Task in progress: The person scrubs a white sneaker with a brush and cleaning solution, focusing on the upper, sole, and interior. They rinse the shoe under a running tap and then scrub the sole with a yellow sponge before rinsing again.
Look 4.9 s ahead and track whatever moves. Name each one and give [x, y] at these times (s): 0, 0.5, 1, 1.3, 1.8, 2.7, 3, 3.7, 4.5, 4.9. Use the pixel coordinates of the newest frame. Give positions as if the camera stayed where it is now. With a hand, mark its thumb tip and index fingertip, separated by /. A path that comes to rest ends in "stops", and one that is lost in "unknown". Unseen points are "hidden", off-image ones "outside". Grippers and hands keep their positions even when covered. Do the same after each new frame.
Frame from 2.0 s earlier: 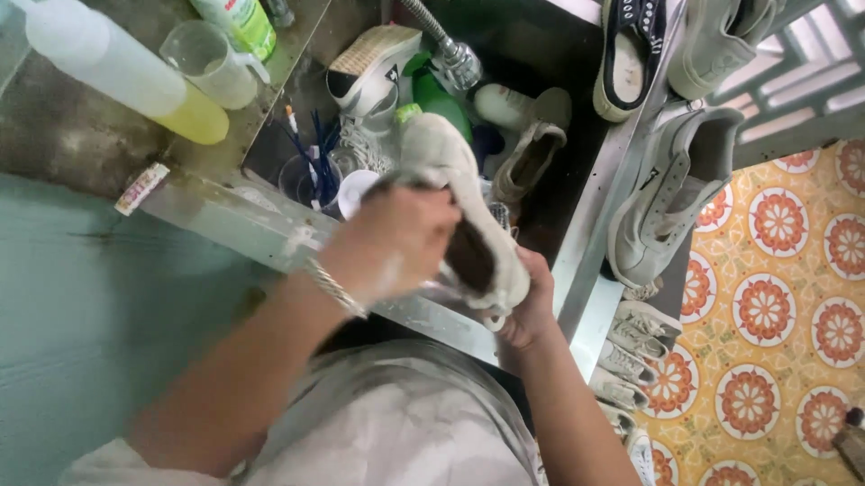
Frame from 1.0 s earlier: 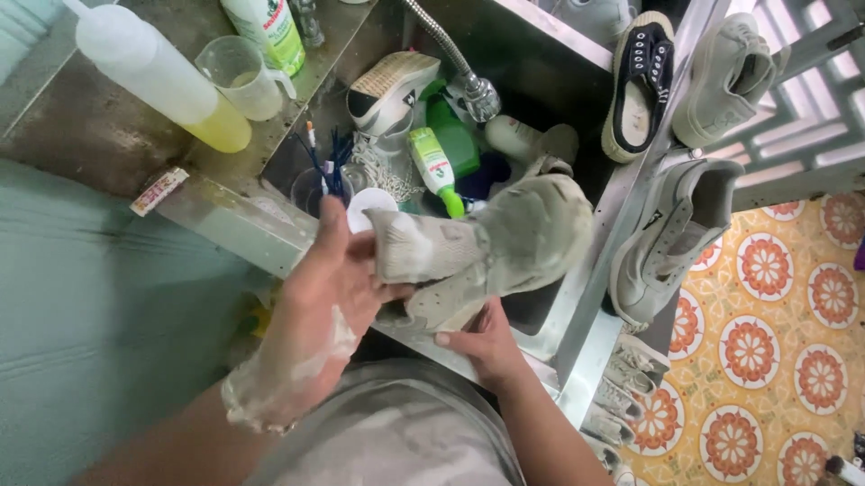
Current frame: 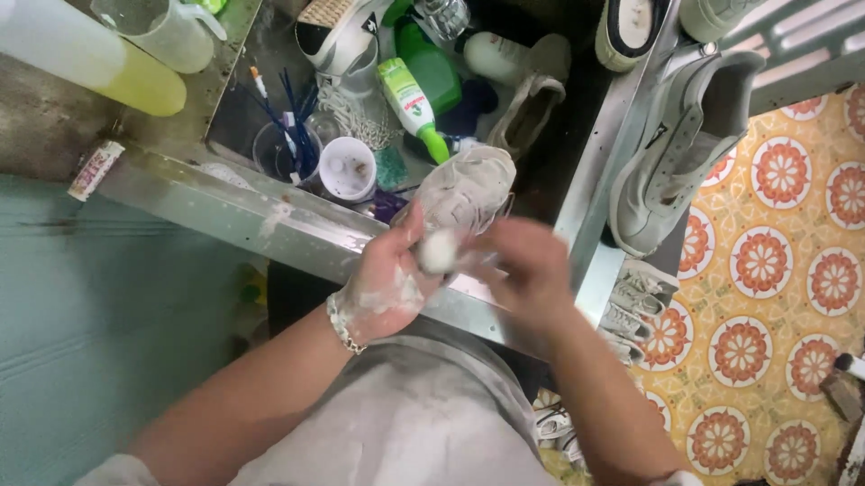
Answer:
white sneaker with lugged sole: [457, 205] [455, 210] [455, 211] [454, 211] [455, 211] [444, 222] [446, 223] [415, 184] [416, 181] [443, 196]
white-headed scrubbing brush: [457, 252] [439, 268] [489, 221] [491, 214] [474, 225] [488, 197] [482, 208] [526, 165] [504, 192] [471, 192]
left hand: [420, 188]/[458, 201] [414, 191]/[463, 198] [407, 200]/[456, 204] [408, 202]/[453, 203] [404, 205]/[456, 214] [475, 256]/[465, 213] [471, 253]/[463, 200] [427, 231]/[413, 202] [435, 193]/[435, 179] [473, 220]/[468, 187]
right hand: [457, 259]/[459, 247] [452, 260]/[459, 268] [475, 239]/[483, 248] [476, 230]/[486, 241] [480, 223]/[485, 236] [480, 210]/[485, 214] [472, 226]/[478, 228] [526, 176]/[535, 164] [507, 212]/[511, 197] [472, 213]/[477, 196]

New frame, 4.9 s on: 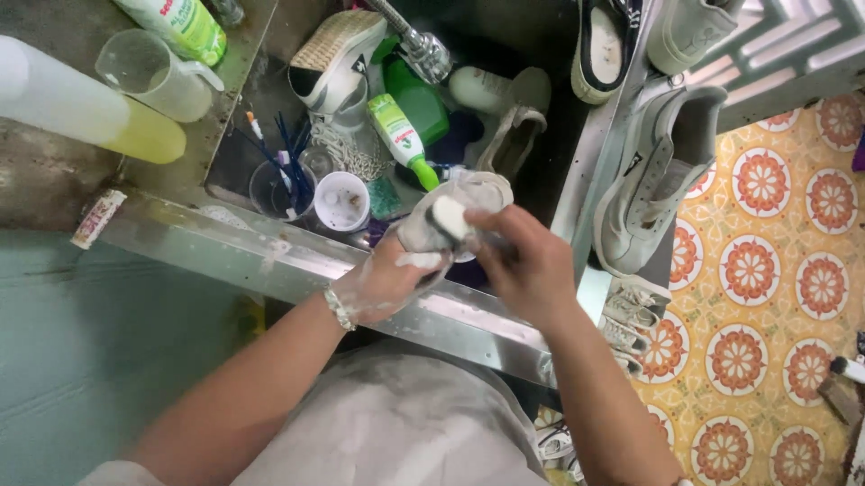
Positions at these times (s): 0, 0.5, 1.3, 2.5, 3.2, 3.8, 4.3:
white-headed scrubbing brush: [466, 227] [466, 235] [450, 251] [463, 240] [446, 264] [456, 264] [462, 235]
left hand: [468, 251]/[463, 220] [465, 263]/[461, 234] [463, 257]/[462, 236] [434, 225]/[453, 225] [397, 201]/[452, 219] [385, 192]/[454, 212] [373, 191]/[458, 189]
right hand: [467, 246]/[472, 231] [471, 252]/[471, 242] [463, 254]/[466, 256] [469, 240]/[469, 258] [449, 258]/[460, 264] [476, 249]/[477, 262] [488, 236]/[486, 251]

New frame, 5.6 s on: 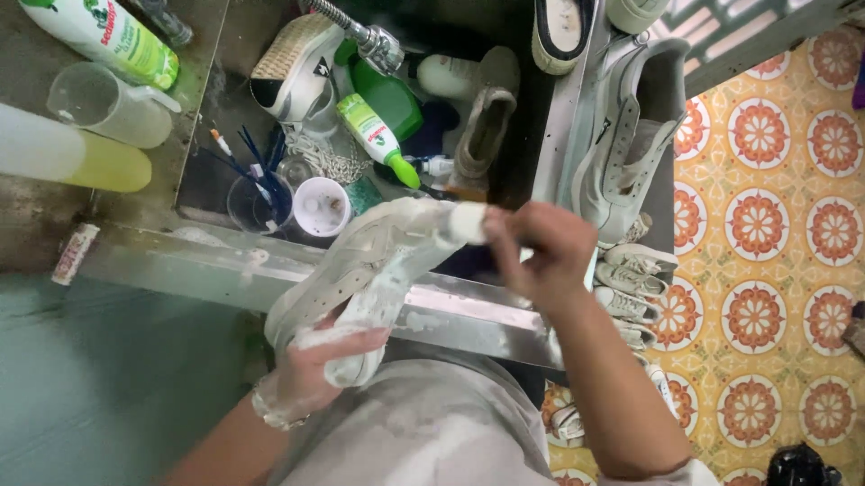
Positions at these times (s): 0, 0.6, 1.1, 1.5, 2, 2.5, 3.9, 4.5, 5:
white sneaker with lugged sole: [362, 277] [349, 281] [345, 280] [347, 274] [327, 266] [314, 281] [366, 257] [308, 193] [337, 176]
white-headed scrubbing brush: [480, 225] [468, 217] [448, 240] [425, 243] [453, 190] hidden [414, 225] [453, 192] [437, 214]
left hand: [385, 365]/[386, 338] [389, 355]/[392, 328] [410, 341]/[413, 327] [397, 323]/[408, 320] [369, 281]/[363, 282] [324, 285]/[315, 293] [325, 224]/[271, 169] [262, 201]/[319, 180] [292, 173]/[326, 175]
right hand: [484, 226]/[491, 245] [466, 223]/[475, 252] [453, 235]/[461, 255] [424, 243]/[441, 265] [448, 201]/[460, 207] [430, 235]/[432, 227] [411, 266]/[406, 247] [450, 208]/[454, 188] [457, 230]/[453, 216]

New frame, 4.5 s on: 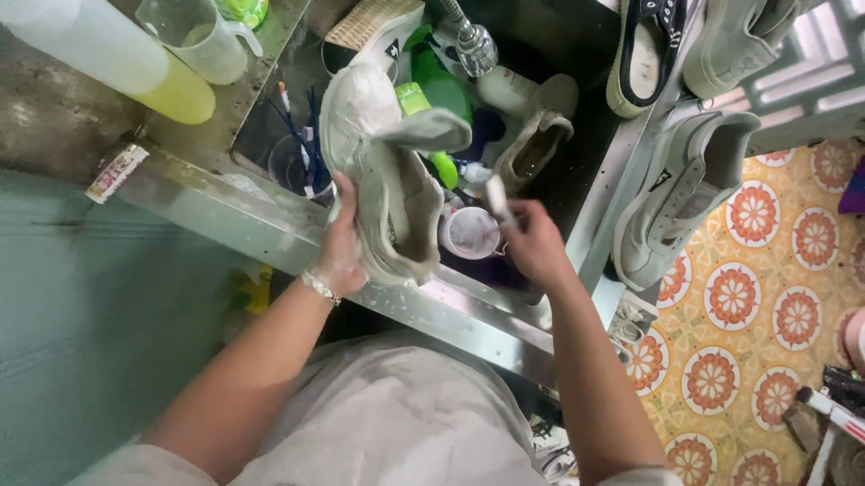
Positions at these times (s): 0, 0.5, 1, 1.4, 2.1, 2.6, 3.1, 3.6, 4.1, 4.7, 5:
white sneaker with lugged sole: [383, 175] [403, 165] [456, 162] [473, 170] [475, 175] [475, 174] [473, 175] [471, 177] [482, 175] stops
white-headed scrubbing brush: [501, 205] [476, 222] [512, 200] [492, 237] [528, 229] [489, 252] [505, 227] [519, 217] [491, 251] [484, 255] [489, 243]
left hand: [343, 173]/[390, 165] [368, 152]/[387, 160] [462, 157]/[441, 178] [476, 167]/[459, 193] [479, 172]/[460, 198] [477, 169]/[457, 191] [476, 170]/[461, 194] [482, 176]/[462, 192] [486, 168]/[470, 192] [476, 175]/[460, 196] [480, 180]/[461, 203]
right hand: [497, 220]/[502, 201] [493, 243]/[490, 228] [514, 221]/[523, 220] [483, 239]/[491, 228] [506, 239]/[511, 235] [482, 246]/[483, 239] [488, 233]/[493, 226] [496, 230]/[500, 224] [482, 243]/[486, 240] [476, 244]/[482, 242] [475, 239]/[480, 234]

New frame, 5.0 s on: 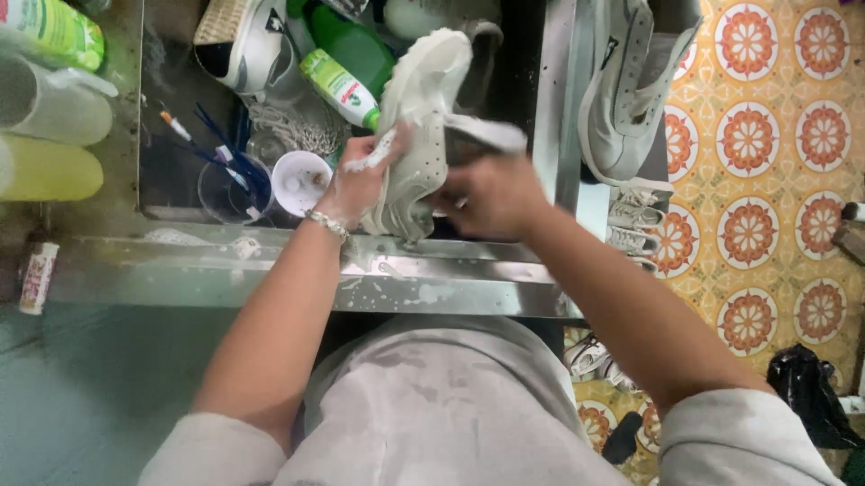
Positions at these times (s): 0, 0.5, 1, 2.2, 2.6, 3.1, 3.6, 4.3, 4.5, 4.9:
white sneaker with lugged sole: [419, 135] [407, 125] [407, 126] [436, 150] [432, 149] [431, 151] [428, 159] [427, 169] [437, 172] [425, 166]
white-headed scrubbing brush: [453, 198] [439, 205] [471, 176] hidden hidden [455, 251] hidden hidden hidden hidden
left hand: [418, 135]/[410, 167] [409, 135]/[400, 166] [394, 139]/[387, 171] [428, 206]/[401, 138] [429, 215]/[379, 145] [432, 222]/[381, 153] [423, 213]/[374, 143] [413, 217]/[395, 147] [417, 211]/[409, 157] [415, 200]/[408, 165]
right hand: [437, 200]/[441, 192] [436, 206]/[440, 193] [447, 187]/[453, 184] [435, 243]/[450, 243] [432, 235]/[445, 234] [454, 255]/[462, 255] [433, 240]/[450, 246] [427, 259]/[433, 236] [441, 258]/[446, 242] [424, 255]/[433, 238]

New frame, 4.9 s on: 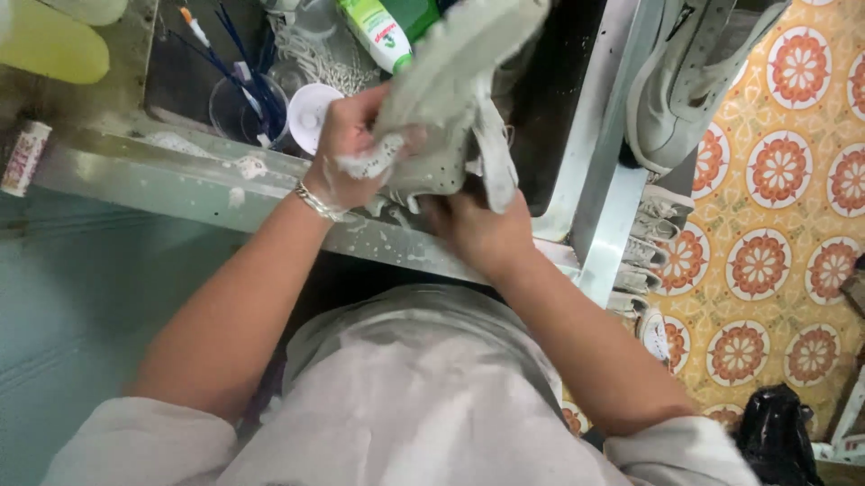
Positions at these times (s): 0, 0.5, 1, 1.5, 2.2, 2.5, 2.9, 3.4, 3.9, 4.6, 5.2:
white sneaker with lugged sole: [453, 101] [461, 98] [463, 95] [454, 89] [446, 76] [452, 83] [451, 79] [442, 81] [425, 74] [467, 165] [525, 179]
white-headed scrubbing brush: hidden hidden hidden hidden [441, 183] [445, 195] [441, 193] [434, 202] [448, 184] hidden hidden
left hand: [436, 136]/[434, 99] [437, 125]/[440, 95] [438, 114]/[444, 93] [438, 101]/[436, 104] [434, 100]/[430, 102] [430, 103]/[423, 102] [435, 105]/[424, 100] [423, 105]/[409, 95] [408, 81]/[400, 88] [406, 78]/[443, 108] [279, 155]/[393, 121]
right hand: [433, 209]/[444, 194] [452, 205]/[448, 188] [440, 208]/[442, 202] [439, 189]/[452, 192] [432, 194]/[449, 192] [430, 200]/[445, 195] [437, 203]/[456, 214] [439, 198]/[439, 209] [450, 195]/[465, 191] [507, 184]/[461, 166] [508, 193]/[479, 148]

